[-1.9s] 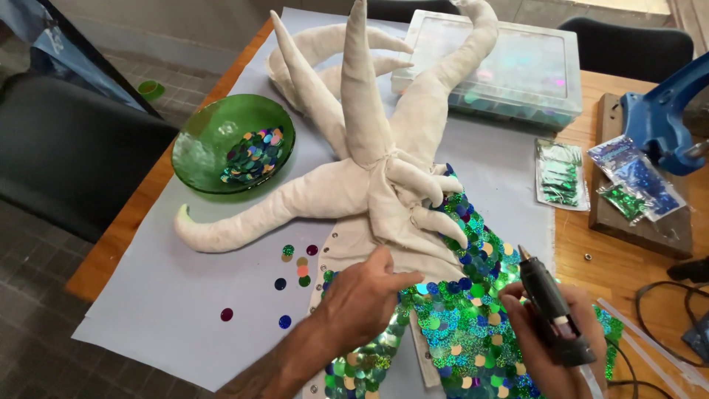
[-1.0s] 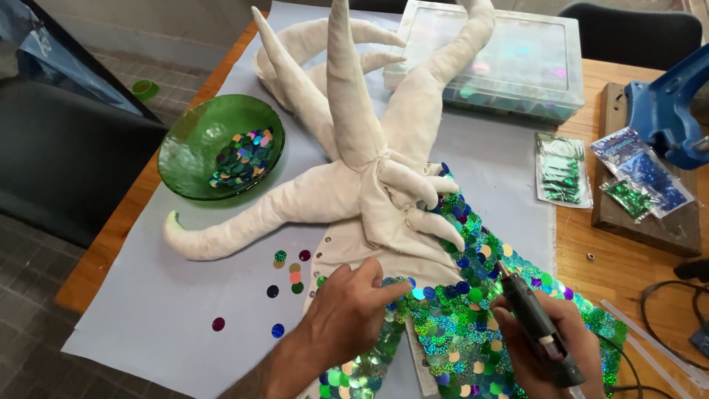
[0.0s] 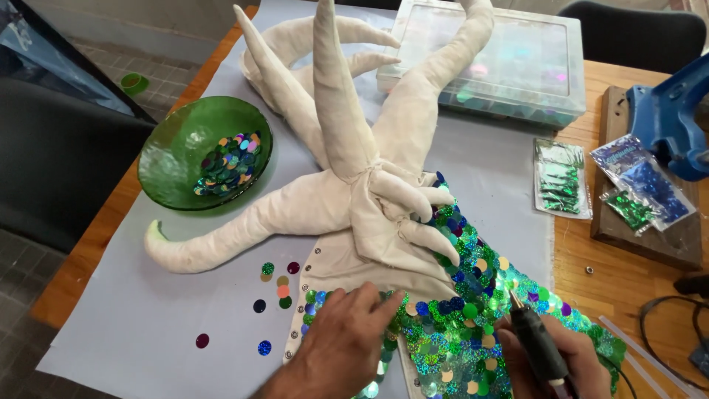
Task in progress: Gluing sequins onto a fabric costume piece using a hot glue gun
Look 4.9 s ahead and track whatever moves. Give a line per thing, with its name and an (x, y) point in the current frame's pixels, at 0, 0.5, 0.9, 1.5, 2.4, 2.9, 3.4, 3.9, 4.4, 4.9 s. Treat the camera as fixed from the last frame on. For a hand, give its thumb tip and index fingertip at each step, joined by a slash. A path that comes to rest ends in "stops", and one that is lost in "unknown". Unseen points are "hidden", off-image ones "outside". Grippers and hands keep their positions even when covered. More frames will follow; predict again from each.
black hot glue gun: (538, 348) (537, 345) (542, 327) (512, 328) (466, 305) (460, 306) (496, 319) (498, 321) (523, 317) (533, 313)
green glitter sequin: (267, 268) (267, 268) (267, 268) (271, 267) (401, 322) (405, 311) (416, 308) (417, 305) (418, 303) hidden
left hand: (371, 324)/(402, 288) (372, 325)/(403, 295) (313, 307)/(316, 304) (266, 272)/(274, 265) (394, 328)/(397, 332) (398, 319)/(401, 325) (410, 310)/(411, 317) (387, 309)/(402, 316) (387, 299)/(416, 297) (381, 325)/(411, 306)
right hand: (501, 337)/(519, 321) (497, 342)/(517, 323) (506, 321)/(505, 327) (481, 329)/(494, 322) (447, 308)/(496, 342) (443, 310)/(489, 341) (482, 323)/(493, 358) (482, 328)/(505, 356) (511, 322)/(522, 351) (516, 315)/(529, 348)

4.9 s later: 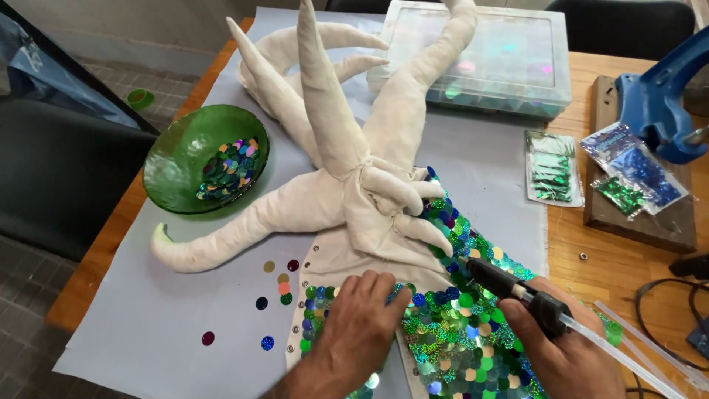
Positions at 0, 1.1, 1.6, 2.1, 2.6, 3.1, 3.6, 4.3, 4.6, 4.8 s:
black hot glue gun: (523, 295) (539, 292) (531, 296) (504, 295) (497, 297) (491, 294) (495, 291) (462, 295) stops
purple sequin: (292, 265) (292, 265) (292, 265) (292, 265) (292, 265) (292, 265) (330, 274) (401, 291) (404, 293) (406, 295)
orange sequin: (284, 288) (284, 288) (284, 288) (285, 287) hidden hidden hidden (265, 295) stops
left hand: (378, 315)/(406, 295) (363, 318)/(411, 293) (321, 310)/(343, 287) (287, 299)/(294, 270) (281, 286)/(284, 280) (266, 288)/(270, 284) (297, 262)/(286, 274) (399, 291)/(398, 293) (398, 291)/(402, 296) (400, 292)/(404, 297)
right hand: (506, 297)/(521, 330) (529, 301)/(513, 307) (517, 303)/(512, 310) (493, 304)/(500, 316) (485, 305)/(492, 319) (479, 304)/(504, 330) (485, 302)/(507, 328) (448, 300)/(495, 335) (442, 297)/(496, 330) (442, 299)/(495, 329)

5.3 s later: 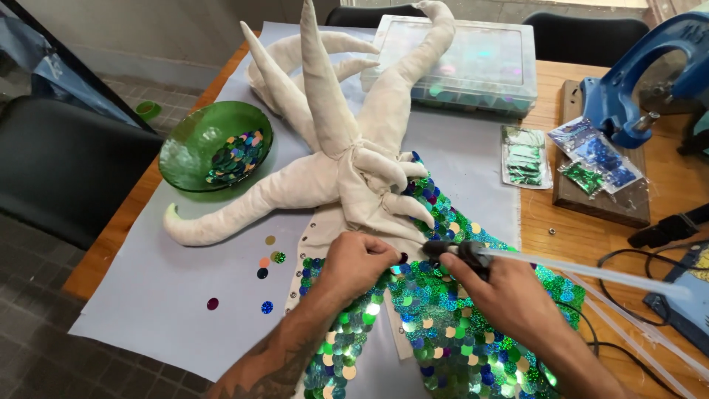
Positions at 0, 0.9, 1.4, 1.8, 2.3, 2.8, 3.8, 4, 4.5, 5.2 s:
black hot glue gun: (460, 254) (472, 263) (482, 263) (482, 260) (490, 258) (497, 255) (502, 256) (500, 258) (495, 263) (458, 257)
left hand: (399, 255)/(397, 257) (405, 259)/(398, 262) (380, 265)/(407, 258) (377, 290)/(400, 278) (370, 275)/(403, 252) (361, 284)/(400, 244) (269, 260)/(274, 244) (278, 260)/(285, 251) (277, 254)/(278, 249) (326, 254)/(329, 240)
right hand: (443, 258)/(466, 297) (458, 265)/(484, 301) (470, 267)/(487, 296) (470, 266)/(489, 294) (479, 264)/(486, 285) (483, 261)/(495, 276) (489, 260)/(490, 273) (485, 264)/(495, 284) (485, 269)/(496, 286) (446, 261)/(482, 293)

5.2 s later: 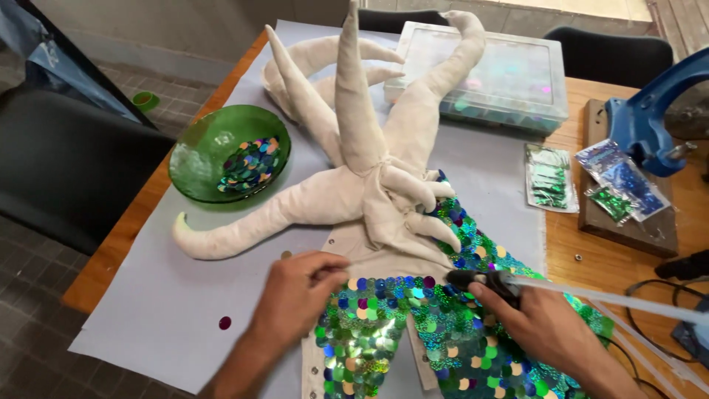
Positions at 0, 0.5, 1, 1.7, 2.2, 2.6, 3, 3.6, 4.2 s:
black hot glue gun: (485, 284) (480, 275) (478, 272) (488, 278) (492, 279) (503, 283) (522, 287) (561, 301) (579, 290)
left hand: (349, 276)/(351, 261) (419, 275)/(421, 273) (429, 278)/(428, 265) (434, 273)/(430, 275) (434, 276)/(432, 281) (433, 276)/(433, 284) (425, 269)/(432, 264) (411, 300)/(446, 277) (388, 265)/(381, 264)
right hand: (473, 288)/(510, 323) (465, 279)/(507, 316) (458, 281)/(493, 306) (474, 282)/(489, 308) (477, 282)/(515, 313) (489, 289)/(532, 322) (520, 299)/(532, 337) (560, 307)/(554, 291) (561, 300)/(546, 301)

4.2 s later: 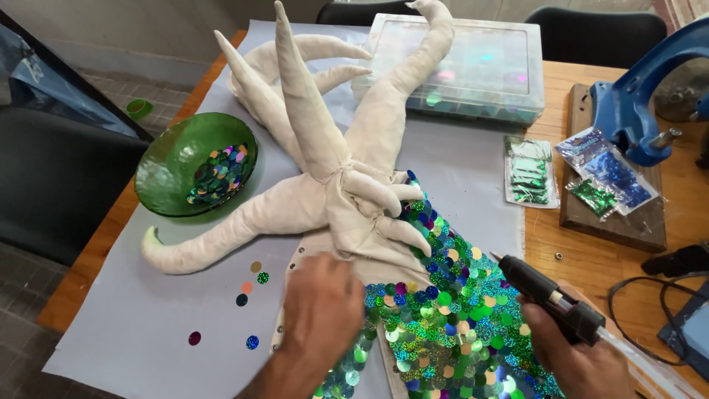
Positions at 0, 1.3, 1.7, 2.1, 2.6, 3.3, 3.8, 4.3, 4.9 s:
black hot glue gun: (552, 297) hidden (472, 298) (464, 285) (460, 280) (456, 283) (492, 285) (499, 291) (516, 290)
green glitter sequin: (263, 277) hidden hidden hidden hidden (412, 277) (419, 280) (421, 283) (424, 286)
left hand: (354, 276)/(347, 274) (266, 274)/(264, 268) (347, 297)/(351, 293) (405, 293)/(415, 295) (405, 282)/(405, 288) (409, 278)/(410, 277) (410, 280)/(411, 282) (416, 281)/(418, 287) (413, 279)/(414, 282)

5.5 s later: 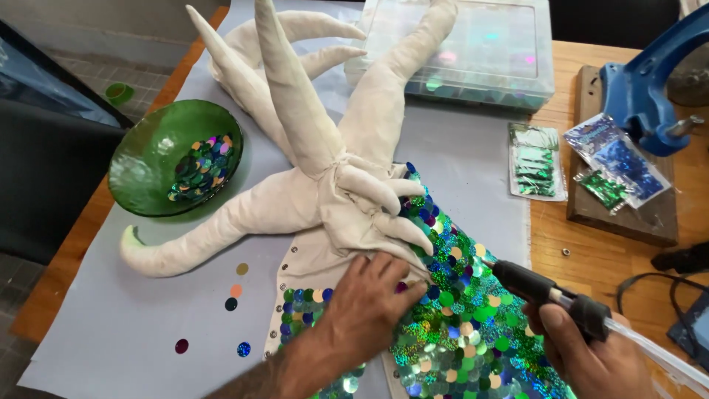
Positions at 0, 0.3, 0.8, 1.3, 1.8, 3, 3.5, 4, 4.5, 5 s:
black hot glue gun: (552, 297) (553, 295) (559, 295) (545, 290) (541, 288) hidden hidden hidden (318, 288) (307, 290)
dark teal sequin: (232, 304) (232, 304) (232, 304) (232, 304) (232, 304) (232, 304) hidden hidden hidden (276, 287)
orange sequin: (236, 290) (236, 290) (236, 290) (236, 290) (236, 290) (236, 290) (232, 301) (231, 311) (231, 311) hidden
left hand: (386, 306)/(426, 283) (400, 306)/(418, 291) (399, 305)/(425, 291) (408, 343)/(427, 286) (366, 329)/(424, 274) (211, 329)/(212, 307) (229, 312)/(225, 308) outside/(213, 376) (201, 351)/(202, 357) (263, 300)/(264, 269)
right hand: (548, 302)/(529, 317) (550, 302)/(533, 304) (553, 301)/(531, 312) (544, 300)/(524, 318) (536, 300)/(536, 341) unknown

